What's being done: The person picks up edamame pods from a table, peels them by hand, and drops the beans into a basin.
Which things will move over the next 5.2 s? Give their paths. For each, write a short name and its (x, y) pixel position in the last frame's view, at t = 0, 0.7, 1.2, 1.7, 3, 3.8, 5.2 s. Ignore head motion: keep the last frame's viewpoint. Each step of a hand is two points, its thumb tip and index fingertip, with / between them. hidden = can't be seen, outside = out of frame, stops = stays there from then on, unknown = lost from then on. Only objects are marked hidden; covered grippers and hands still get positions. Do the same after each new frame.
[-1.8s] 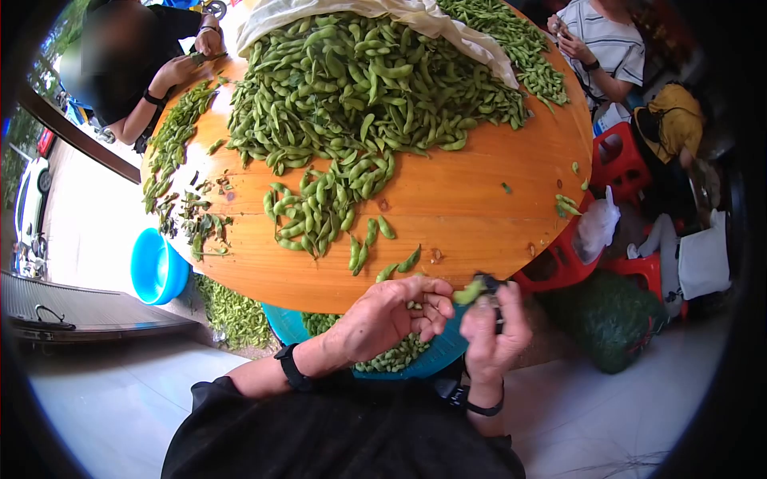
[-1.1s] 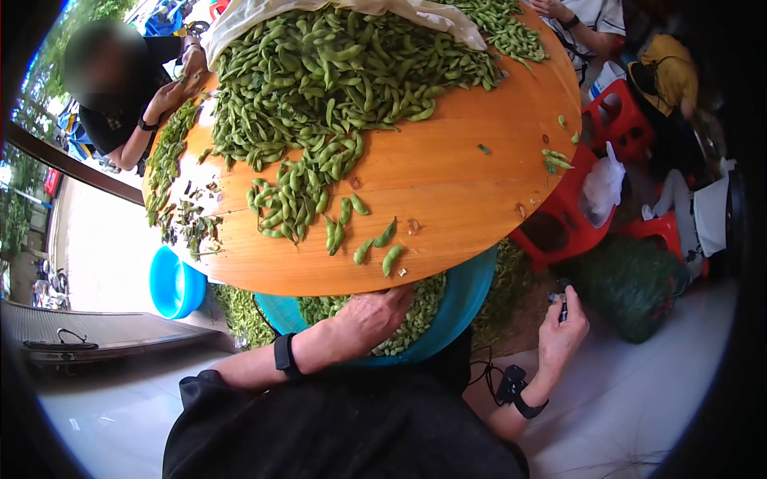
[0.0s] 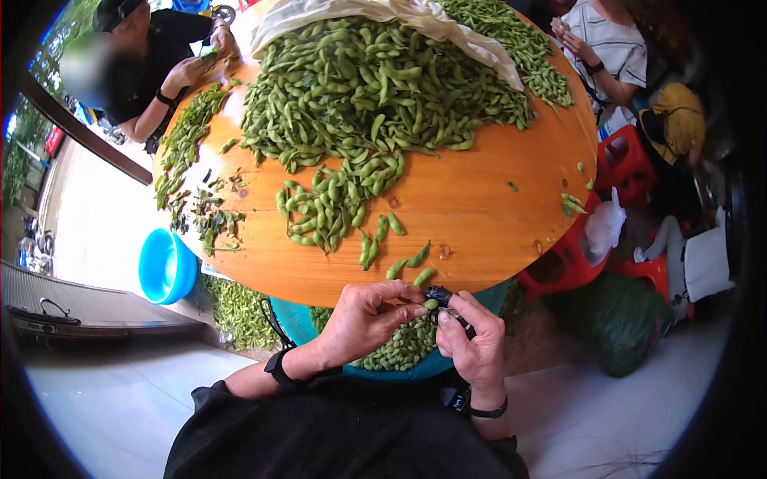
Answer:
black peeling tool: (443, 302) (431, 302) (443, 302) (432, 303) (469, 297) (438, 280) (432, 296)
green edamame pod: (430, 304) (414, 305) (423, 304) (413, 299) hidden hidden hidden
green edamame pod: (423, 277) (423, 277) (423, 277) (423, 277) (425, 279) (438, 280) (419, 295)
left hand: (421, 306)/(422, 300) (421, 310)/(408, 309) (411, 292)/(435, 297) (409, 298)/(430, 294) (412, 287)/(418, 270) (418, 289)/(420, 281) (411, 295)/(437, 287)
right hand: (440, 316)/(434, 303) (427, 315)/(431, 301) (439, 313)/(441, 302) (429, 316)/(431, 304) (471, 305)/(471, 292) (444, 294)/(429, 281) (425, 314)/(426, 297)

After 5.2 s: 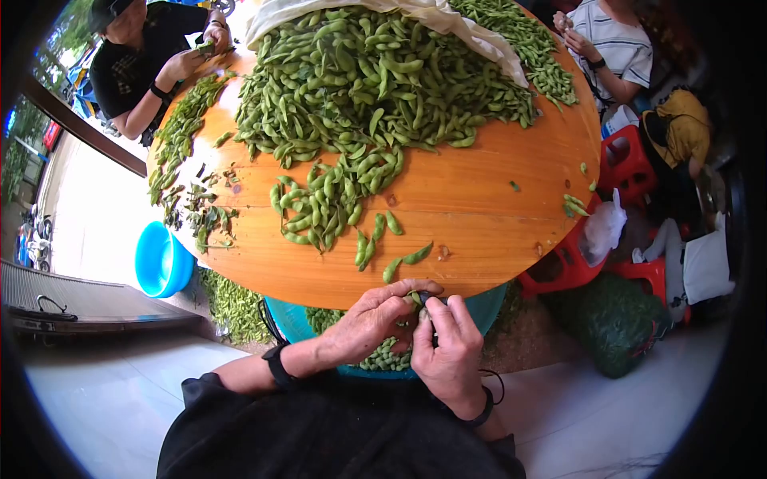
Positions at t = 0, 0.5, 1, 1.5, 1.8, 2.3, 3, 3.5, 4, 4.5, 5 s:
black peeling tool: (429, 299) (525, 309) (473, 294) (421, 293) (422, 298) (429, 304) (534, 341) (453, 287) (440, 293) (433, 303) (435, 307)
green edamame pod: (416, 298) (512, 302) hidden hidden hidden hidden hidden hidden hidden hidden hidden
green edamame pod: (392, 269) (392, 269) (395, 273) (417, 295) (418, 301) (419, 308) hidden hidden hidden hidden hidden
green edamame pod: (418, 254) (418, 254) (418, 254) (418, 254) (418, 254) (418, 254) (414, 259) (442, 290) (430, 302) (427, 310) (427, 312)
left hand: (408, 298)/(434, 289) (408, 334)/(417, 328) (392, 283)/(391, 267) (406, 307)/(395, 292) (404, 303)/(412, 282) (401, 325)/(415, 283) (402, 300)/(421, 277) (432, 292)/(435, 291) (420, 294)/(421, 306) (422, 313)/(410, 316) (397, 324)/(420, 303)
right hand: (422, 317)/(423, 301) (518, 313)/(518, 305) (471, 308)/(472, 294) (423, 307)/(413, 296) (424, 313)/(415, 303) (425, 319)/(425, 306) (534, 348)/(533, 332) (449, 304)/(448, 291) (441, 305)/(435, 297) (435, 315)/(436, 303) (437, 319)/(440, 306)

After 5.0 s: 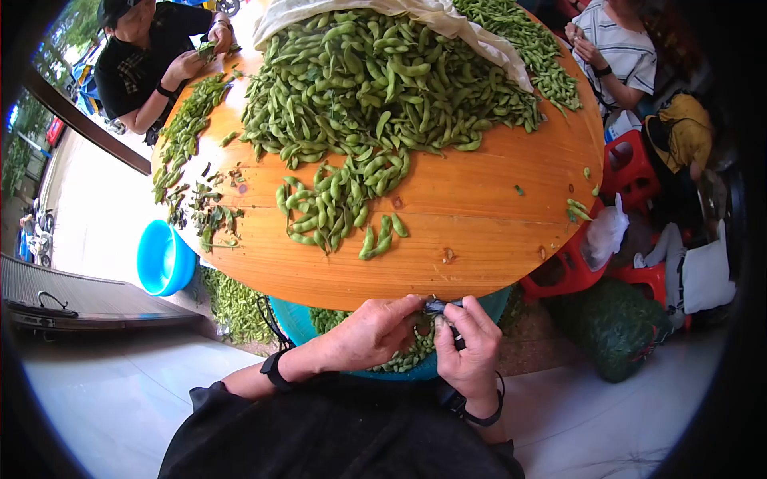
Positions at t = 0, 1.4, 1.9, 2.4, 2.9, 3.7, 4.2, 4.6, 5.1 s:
black peeling tool: (440, 309) (422, 276) (435, 285) (433, 286) (437, 292) (441, 289) (442, 290) (461, 288) (540, 309)
green edamame pod: (381, 247) (412, 284) (421, 291) (426, 295) (429, 302) (426, 303) (427, 301) (444, 304) hidden
left hand: (402, 325)/(424, 305) (404, 290)/(400, 287) (416, 295)/(410, 298) (419, 301)/(413, 308) (418, 299)/(416, 305) (417, 307)/(412, 306) (422, 301)/(420, 318) (419, 325)/(425, 320) (357, 252)/(356, 241)
right hand: (441, 321)/(445, 308) (422, 291)/(414, 280) (438, 304)/(427, 291) (429, 305)/(428, 293) (440, 308)/(442, 291) (431, 306)/(432, 290) (431, 306)/(442, 288) (454, 303)/(452, 285) (539, 316)/(541, 302)

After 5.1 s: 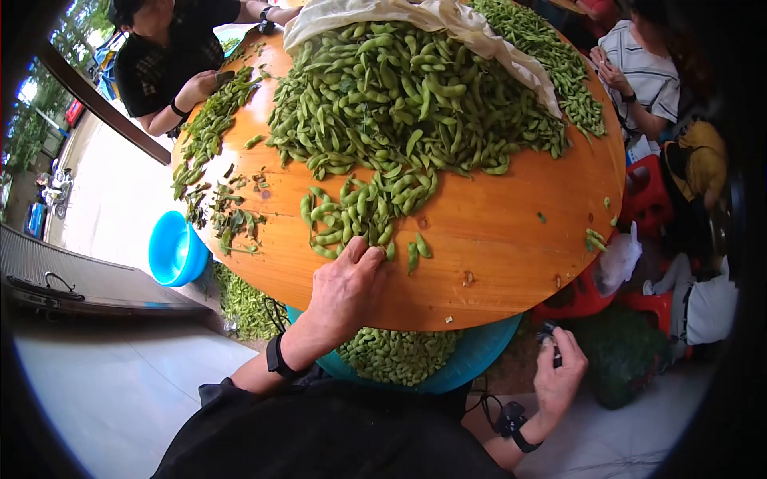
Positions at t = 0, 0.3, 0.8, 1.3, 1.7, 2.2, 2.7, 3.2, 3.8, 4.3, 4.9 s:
black peeling tool: (550, 336) (451, 305) (446, 306) (435, 295) (444, 290) (440, 291) (444, 296) (490, 320) (529, 345) (453, 299) (456, 296)
green edamame pod: (389, 250) (404, 273) (402, 277) (431, 296) (434, 305) (431, 304) (439, 307) (475, 329) hidden hidden hidden
green edamame pod: (412, 256) (412, 256) (412, 256) (412, 256) (412, 256) (412, 256) (412, 256) (412, 256) (430, 278) (445, 296) (452, 299)
left hand: (380, 269)/(379, 259) (392, 287)/(391, 273) (394, 290)/(390, 276) (415, 301)/(414, 297) (414, 298)/(417, 315) (425, 318)/(426, 301) (427, 304)/(437, 287) (420, 354)/(438, 341) (400, 260)/(417, 253) (437, 304)/(435, 308) (438, 296)/(432, 299)
right hand: (549, 343)/(552, 331) (449, 318)/(446, 304) (442, 318)/(441, 304) (438, 314)/(429, 304) (452, 308)/(444, 281) (444, 307)/(441, 295) (448, 306)/(443, 302) (489, 334)/(482, 323) (528, 353)/(531, 336) (451, 317)/(444, 300) (455, 310)/(447, 296)

